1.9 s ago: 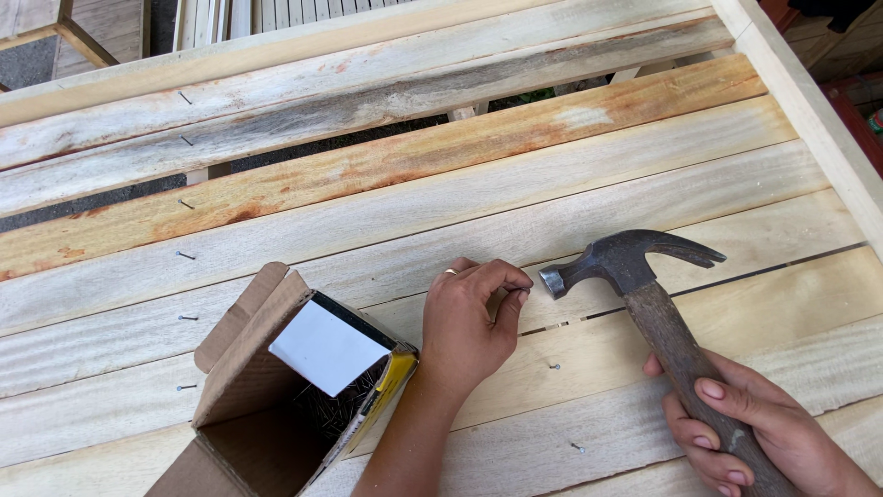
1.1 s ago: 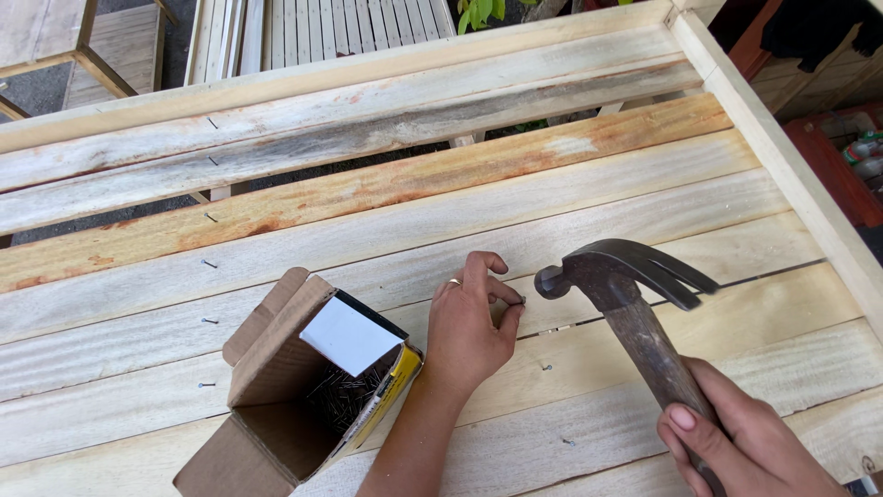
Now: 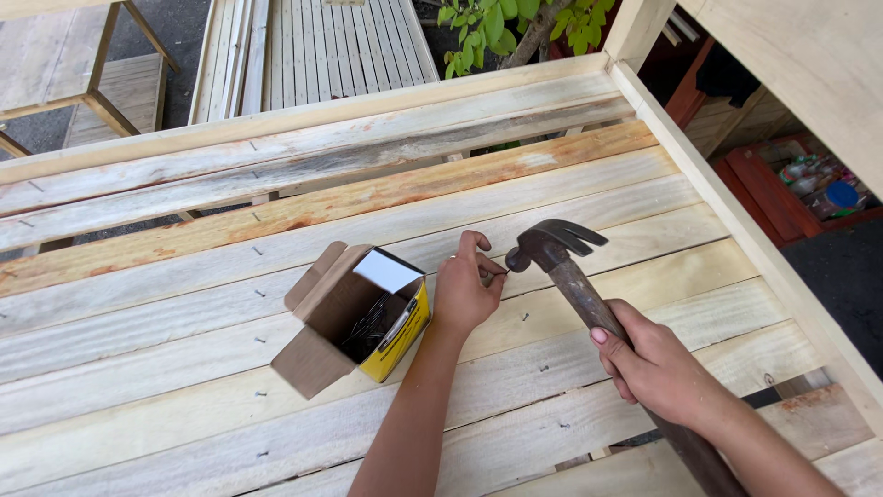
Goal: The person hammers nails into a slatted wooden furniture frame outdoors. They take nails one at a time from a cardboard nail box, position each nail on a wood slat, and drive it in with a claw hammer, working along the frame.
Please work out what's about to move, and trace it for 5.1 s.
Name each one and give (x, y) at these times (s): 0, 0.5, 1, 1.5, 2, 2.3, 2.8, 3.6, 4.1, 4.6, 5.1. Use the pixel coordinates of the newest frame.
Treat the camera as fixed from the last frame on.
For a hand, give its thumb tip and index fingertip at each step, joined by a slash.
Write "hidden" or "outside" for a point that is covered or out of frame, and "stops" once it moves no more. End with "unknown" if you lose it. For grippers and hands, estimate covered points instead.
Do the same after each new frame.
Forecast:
claw hammer: (586, 304) (583, 293) (584, 283) (584, 281) (580, 279) (568, 299) (570, 309) (569, 314) (568, 277) (563, 267) (557, 263)
steel nail: hidden hidden hidden hidden hidden hidden hidden (427, 317) (466, 255) (481, 228) (476, 232)
left hand: (503, 276)/(485, 249) (476, 296)/(482, 264) (486, 285)/(481, 245) (525, 261)/(515, 256) (492, 309)/(499, 296) (371, 277)/(383, 268) (368, 281)/(373, 265) (421, 268)/(415, 262) (464, 251)/(466, 239) (481, 230)/(481, 227) (478, 235)/(477, 228)
right hand: (586, 326)/(596, 342) (569, 315)/(574, 329) (580, 308)/(580, 324) (580, 311)/(583, 325) (575, 306)/(568, 315) (554, 329)/(542, 325) (541, 341)/(542, 327) (539, 345)/(542, 325) (549, 304)/(549, 292) (556, 284)/(543, 273) (545, 284)/(536, 274)

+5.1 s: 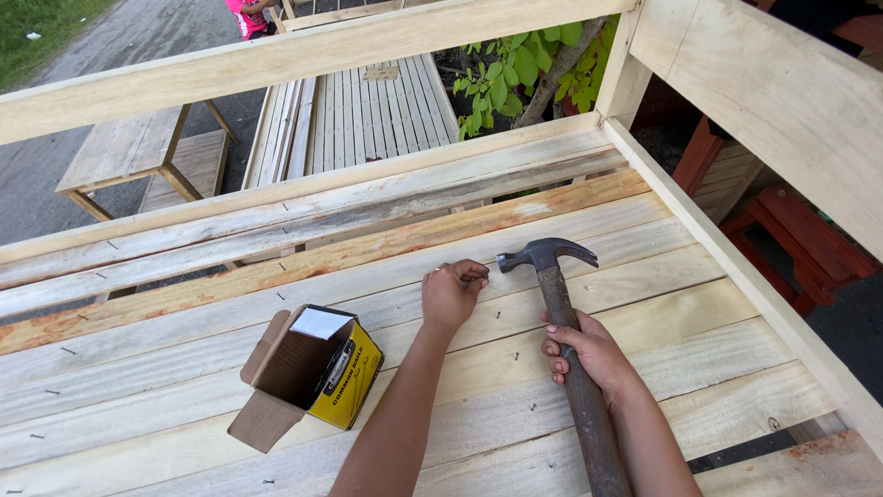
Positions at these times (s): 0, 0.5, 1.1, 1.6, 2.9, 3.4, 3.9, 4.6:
claw hammer: (560, 306) (552, 304) (547, 300) (538, 286) (524, 264) (509, 292) (517, 284) (498, 279)
left hand: (486, 281)/(485, 274) (474, 274)/(459, 247) (475, 275)/(460, 237) (480, 276)/(465, 233) (441, 264)/(430, 236) (443, 250)/(451, 244) (321, 336)/(347, 322) (348, 289)/(341, 288)
right hand: (549, 327)/(541, 318) (541, 323)/(533, 315) (537, 317)/(529, 311) (534, 307)/(530, 306) (514, 301)/(523, 273) (501, 308)/(505, 292) (510, 297)/(509, 300) (497, 300)/(493, 304)

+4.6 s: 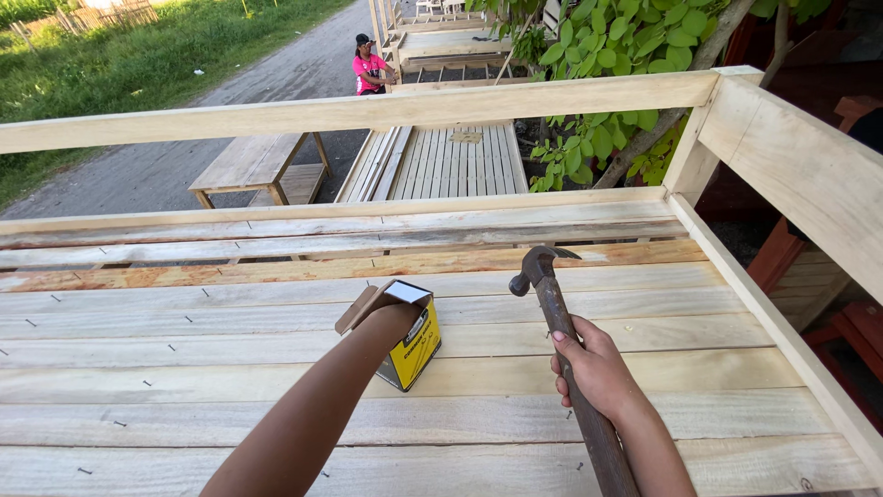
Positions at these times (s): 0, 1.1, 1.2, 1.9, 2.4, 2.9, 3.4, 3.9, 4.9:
claw hammer: (556, 315) (603, 338) (597, 334) (584, 324) (584, 324) (584, 324) (585, 326) (585, 327) (579, 319)
steel nail: hidden hidden (517, 298) (534, 279) stops
left hand: (422, 302)/(414, 301) (502, 326)/(512, 326) (513, 300)/(515, 299) (531, 286)/(528, 284) (524, 288)/(523, 287) (531, 299)/(528, 293) (530, 288)/(529, 283) (529, 288)/(530, 286) (530, 293)/(526, 274)
right hand: (553, 332)/(548, 337) (597, 347)/(593, 351) (592, 344)/(588, 347) (578, 333)/(574, 334) (576, 334)/(574, 334) (576, 333)/(574, 336) (576, 335)/(575, 335) (574, 335)/(574, 334) (577, 333)/(568, 324)

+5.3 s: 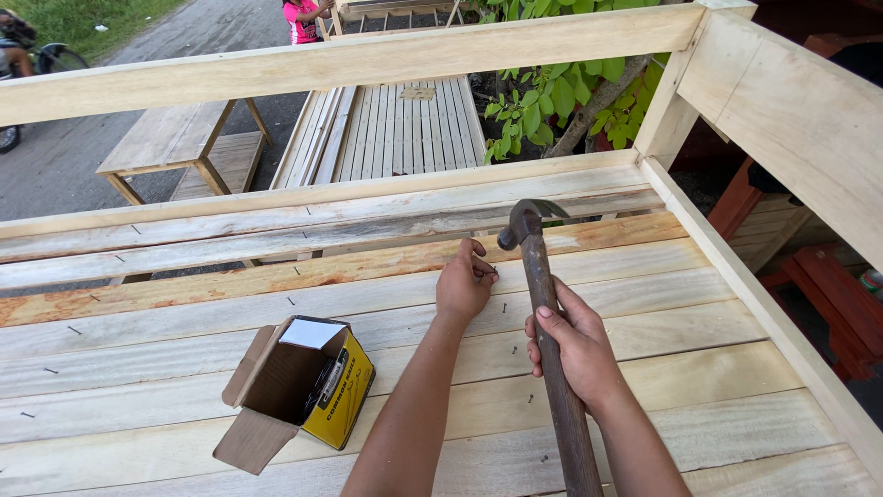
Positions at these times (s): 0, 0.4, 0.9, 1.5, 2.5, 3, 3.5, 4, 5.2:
claw hammer: (542, 287) (530, 290) (523, 300) (543, 275) (526, 289) (521, 284) (514, 287) (530, 287) (545, 291)
steel nail: hidden hidden hidden hidden hidden hidden hidden (410, 322) (404, 250)
left hand: (493, 276)/(479, 255) (494, 277)/(479, 257) (477, 272)/(467, 244) (454, 269)/(450, 245) (347, 315)/(327, 323) (354, 313)/(352, 293) (339, 325)/(342, 317) (403, 296)/(403, 300) (401, 250)/(397, 244)
right hand: (539, 311)/(536, 277) (525, 317)/(527, 280) (520, 321)/(521, 285) (542, 308)/(545, 267) (518, 306)/(524, 287) (513, 305)/(515, 286) (507, 308)/(514, 285) (528, 302)/(521, 290) (547, 292)/(536, 288)

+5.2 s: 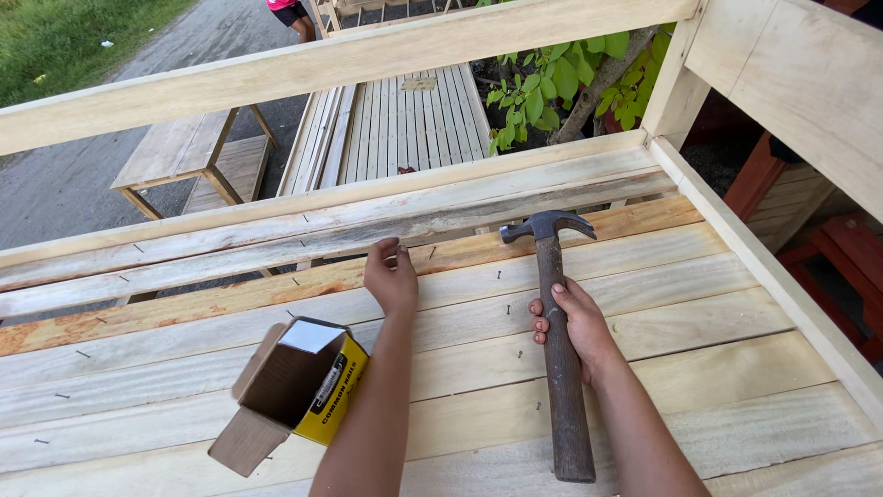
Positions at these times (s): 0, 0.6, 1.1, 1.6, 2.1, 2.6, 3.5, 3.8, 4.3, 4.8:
claw hammer: (552, 283) (553, 280) (553, 281) (553, 281) (542, 268) (528, 250) (514, 265) (518, 245) (541, 268) (528, 260)
steel nail: (402, 250) (467, 232) (483, 239) stops
left hand: (403, 249)/(398, 242) (469, 233)/(472, 226) (485, 239)/(484, 234) (484, 241)/(486, 238) (486, 248)/(473, 222) (487, 247)/(472, 218) (450, 244)/(444, 217) (452, 247)/(448, 220) (459, 247)/(460, 225) (471, 288)/(478, 268)
right hand: (554, 284)/(542, 281) (559, 285)/(546, 281) (553, 285)/(543, 283) (553, 286)/(543, 282) (547, 279)/(532, 257) (529, 265)/(523, 233) (518, 271)/(508, 243) (520, 271)/(513, 241) (543, 282)/(535, 276) (525, 285)/(530, 266)

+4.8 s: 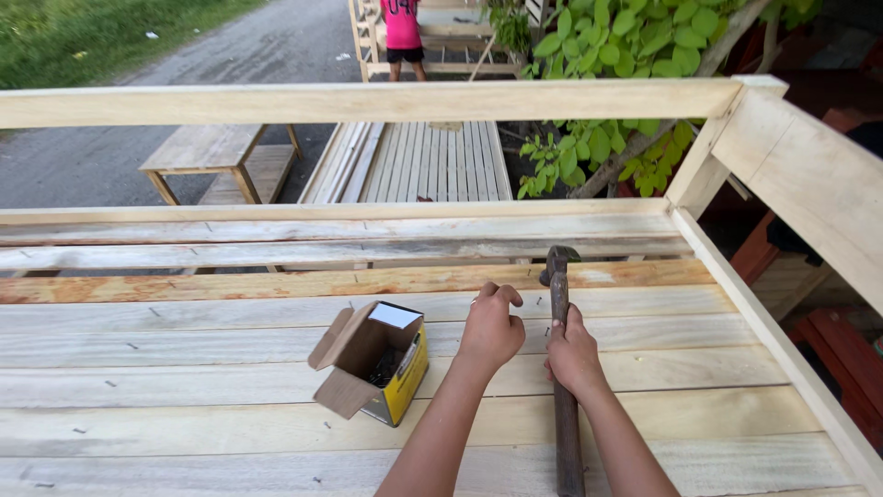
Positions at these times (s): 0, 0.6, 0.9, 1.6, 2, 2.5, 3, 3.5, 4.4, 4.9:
claw hammer: (559, 301) (558, 291) (570, 302) (575, 307) (568, 307) (563, 313) (563, 325) (565, 339) (565, 341) (580, 319)
steel nail: hidden hidden hidden hidden hidden hidden (503, 282) (500, 264) (515, 262) (517, 266)
left hand: (507, 318)/(516, 301) (406, 341)/(407, 341) (414, 338)/(414, 337) (426, 350)/(426, 349) (424, 352)/(425, 351) (405, 352)/(404, 357) (510, 297)/(512, 291) (500, 264)/(500, 261) (513, 259)/(516, 263) (518, 264)/(516, 264)
right hand: (554, 323)/(558, 307) (549, 312)/(569, 293) (564, 320)/(577, 316) (570, 324)/(585, 322) (562, 328)/(580, 319) (555, 337)/(572, 328) (555, 349)/(572, 335) (555, 365)/(573, 351) (550, 367)/(572, 357) (574, 327)/(571, 319)

